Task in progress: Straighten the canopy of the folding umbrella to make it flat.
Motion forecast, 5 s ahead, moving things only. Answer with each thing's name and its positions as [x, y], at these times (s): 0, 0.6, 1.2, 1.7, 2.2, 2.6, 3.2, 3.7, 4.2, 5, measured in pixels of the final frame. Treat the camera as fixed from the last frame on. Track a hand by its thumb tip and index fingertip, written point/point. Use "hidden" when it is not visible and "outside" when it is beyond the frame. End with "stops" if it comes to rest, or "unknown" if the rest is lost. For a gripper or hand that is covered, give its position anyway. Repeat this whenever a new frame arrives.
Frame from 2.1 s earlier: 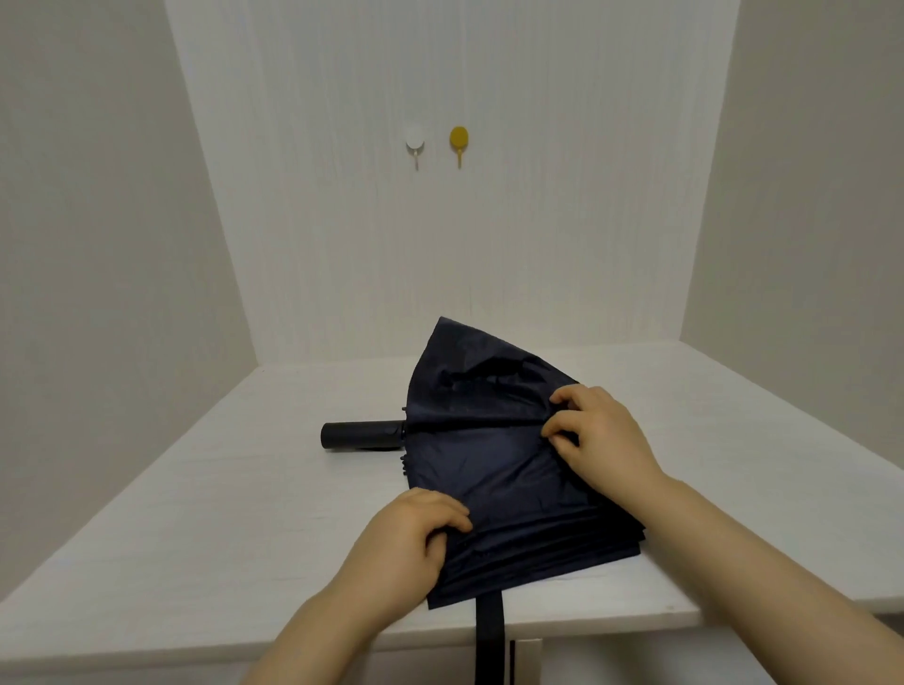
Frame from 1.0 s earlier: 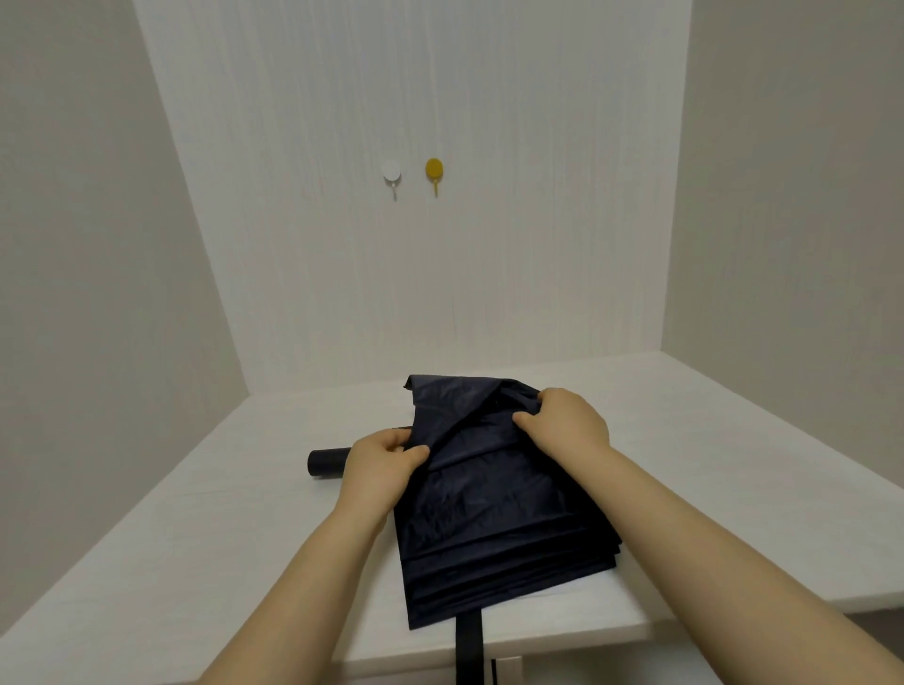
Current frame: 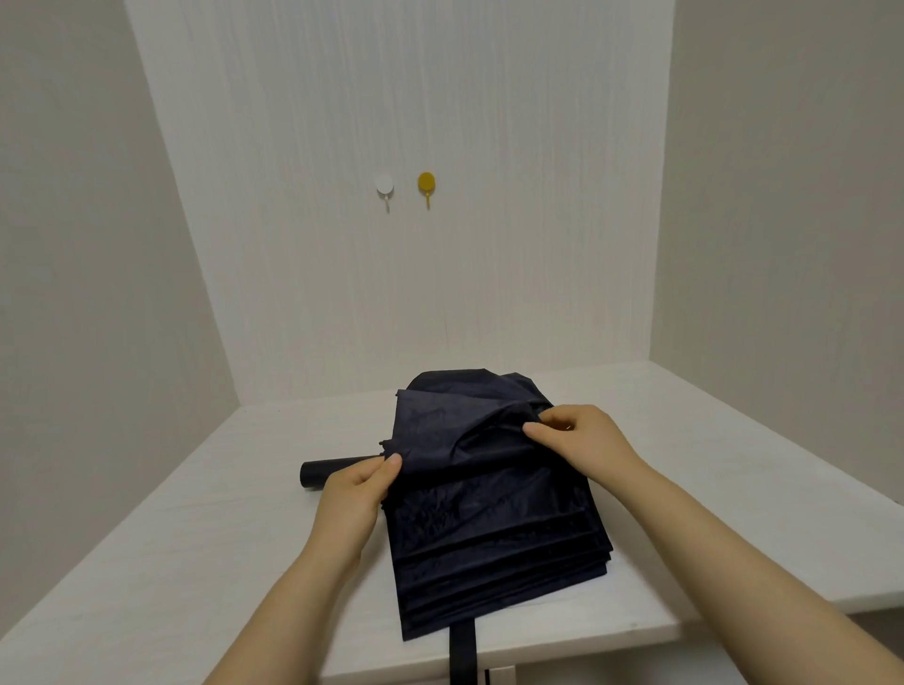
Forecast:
left hand: [401, 450]/[400, 474] [406, 455]/[413, 484] [396, 451]/[407, 474] [388, 444]/[404, 466] [396, 470]/[409, 494] [401, 487]/[417, 507] [404, 528]/[405, 556] [414, 572]/[415, 551] [413, 556]/[450, 548] [416, 542]/[456, 532]
right hand: [523, 425]/[530, 440] [550, 401]/[556, 422] [570, 434]/[574, 449] [568, 437]/[563, 457] [562, 450]/[573, 478] [567, 482]/[573, 496] [576, 510]/[606, 515] [575, 503]/[589, 513] [575, 506]/[556, 499] [541, 416]/[545, 412]

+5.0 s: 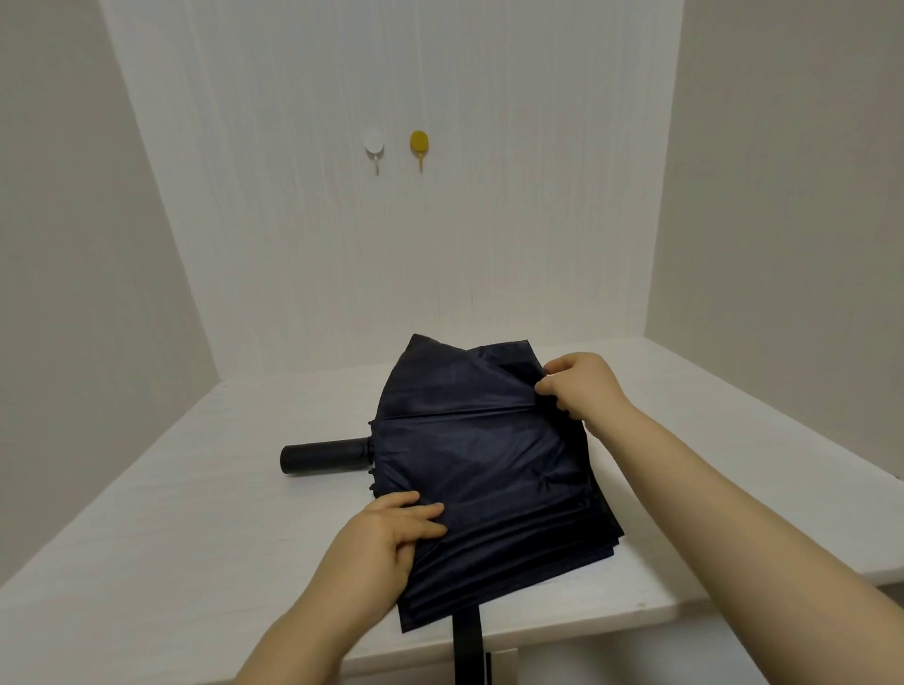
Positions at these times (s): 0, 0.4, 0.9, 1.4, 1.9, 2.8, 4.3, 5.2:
left hand: [411, 521]/[452, 510] [402, 528]/[452, 538] [417, 369]/[396, 348] [383, 360]/[400, 375] [377, 385]/[389, 383] [394, 446]/[392, 459] [395, 492]/[386, 530] [405, 525]/[400, 516]
right hand: [542, 391]/[544, 387] [554, 408]/[550, 405] [556, 414]/[550, 411] [567, 395]/[560, 390] [568, 389]/[563, 383] [569, 426]/[566, 436] [569, 472]/[600, 479] [570, 486]/[595, 486]

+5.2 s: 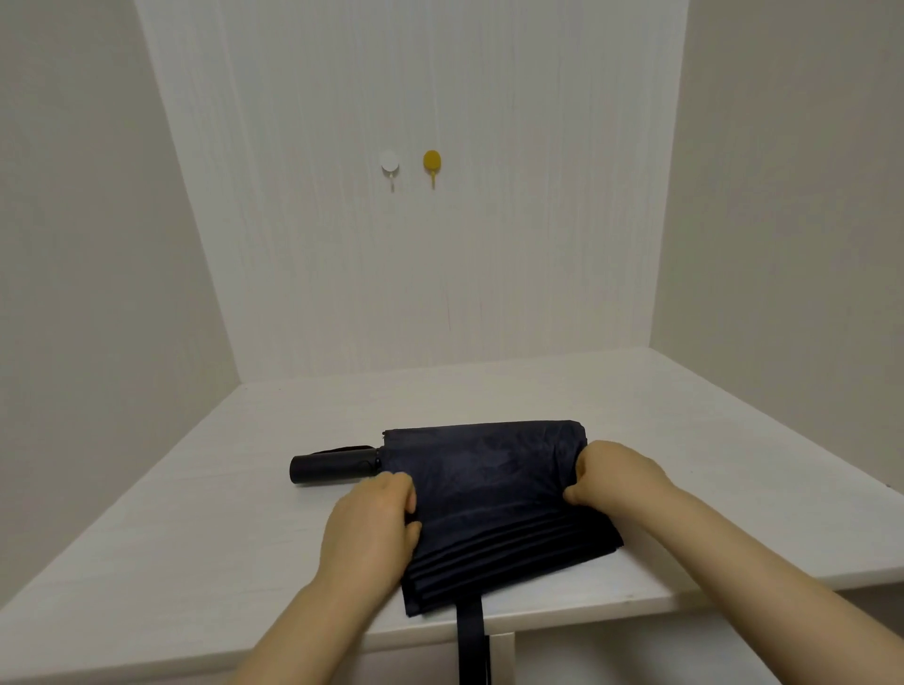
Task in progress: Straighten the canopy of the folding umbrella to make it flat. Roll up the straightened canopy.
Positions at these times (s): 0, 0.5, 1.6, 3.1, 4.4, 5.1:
dark navy folding umbrella: [475, 462] [476, 462] [473, 472] [460, 472] [463, 450] [457, 443]
left hand: [413, 518]/[408, 509] [416, 511]/[474, 473] unknown
right hand: [569, 487]/[592, 486] [578, 511]/[521, 487] [510, 494]/[509, 475] [528, 499]/[521, 460] [519, 500]/[502, 450] [523, 461]/[521, 426]

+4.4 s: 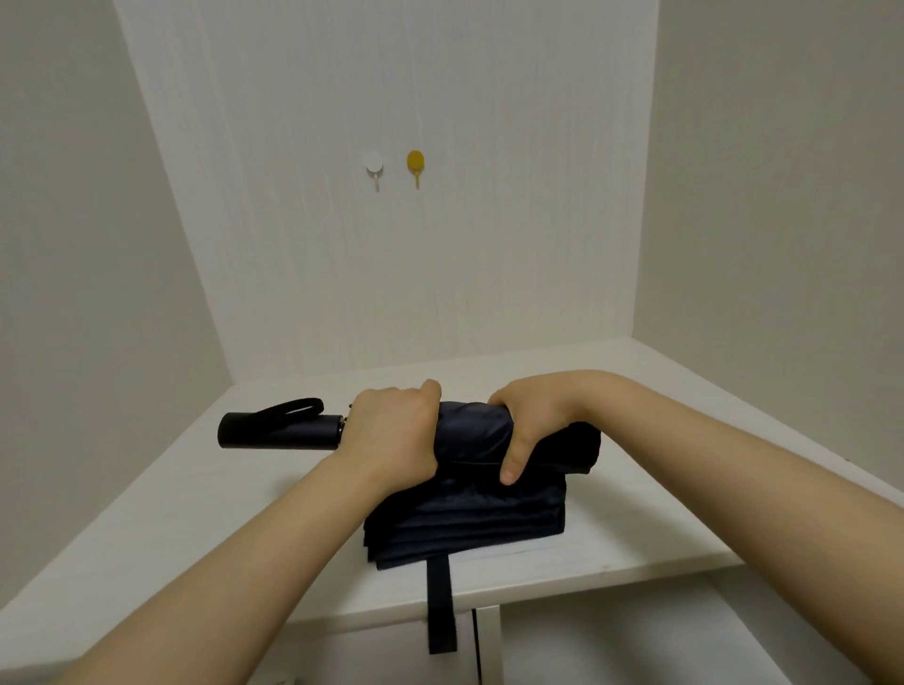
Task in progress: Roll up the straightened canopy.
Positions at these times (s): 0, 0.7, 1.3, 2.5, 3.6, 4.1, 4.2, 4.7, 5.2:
dark navy folding umbrella: [449, 438] [444, 432] [442, 447] [448, 450] [430, 449] [429, 449] [434, 450] [433, 451] [429, 438]
left hand: [422, 429]/[429, 394] [443, 469]/[426, 387] [428, 497]/[418, 457] [427, 500]/[417, 416] [399, 454]/[399, 434] [430, 495]/[396, 373] [451, 490]/[419, 361] [428, 466]/[425, 367] [408, 466]/[420, 434]
right hand: [501, 483]/[487, 437] [506, 447]/[504, 414] [519, 429]/[509, 408] [502, 480]/[483, 463] [498, 464]/[480, 424] [502, 457]/[492, 430] [504, 459]/[494, 432] [504, 443]/[491, 423] [482, 433]/[470, 401]

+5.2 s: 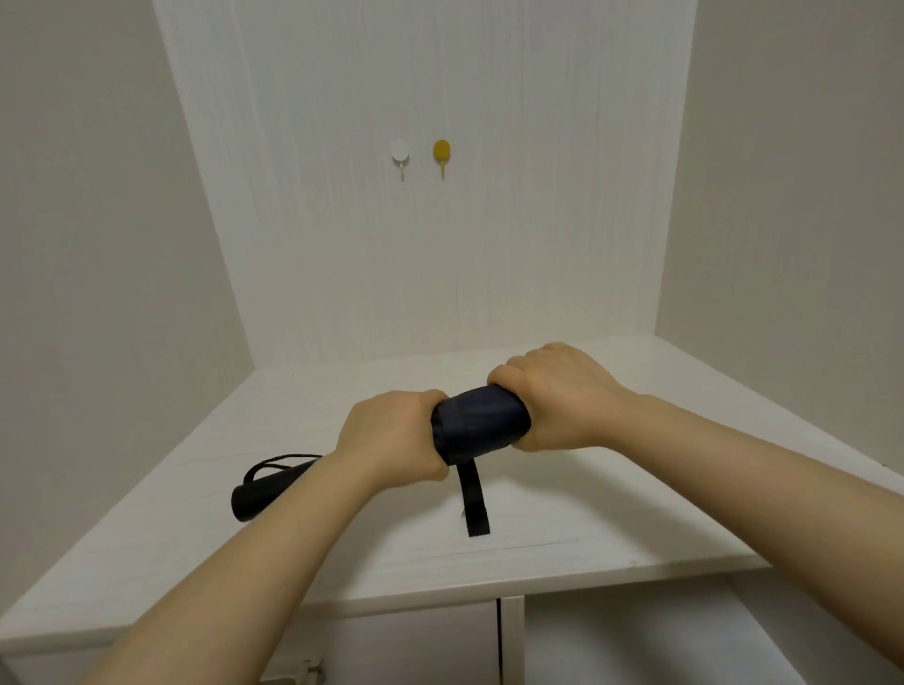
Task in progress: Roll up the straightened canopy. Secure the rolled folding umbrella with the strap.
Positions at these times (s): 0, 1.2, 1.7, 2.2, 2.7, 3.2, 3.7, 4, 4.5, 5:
dark navy folding umbrella: [455, 428] [437, 394] [444, 398] [444, 403] [466, 421] [479, 435] [480, 458] [465, 452] [459, 416] [455, 409]
left hand: [434, 455]/[446, 423] [448, 428]/[455, 427] [457, 435]/[459, 422] [453, 446]/[445, 417] [478, 470]/[466, 437] [482, 481]/[476, 442] [462, 472]/[474, 435] [443, 470]/[458, 435] [437, 430]/[442, 400] [448, 429]/[430, 390]
right hand: [509, 424]/[496, 392] [492, 425]/[477, 437] [515, 437]/[519, 445] [511, 438]/[508, 437] [487, 444]/[473, 453] [475, 422]/[486, 414] [485, 451]/[505, 391] [536, 469]/[517, 409] [518, 429]/[514, 401] [517, 413]/[516, 387]

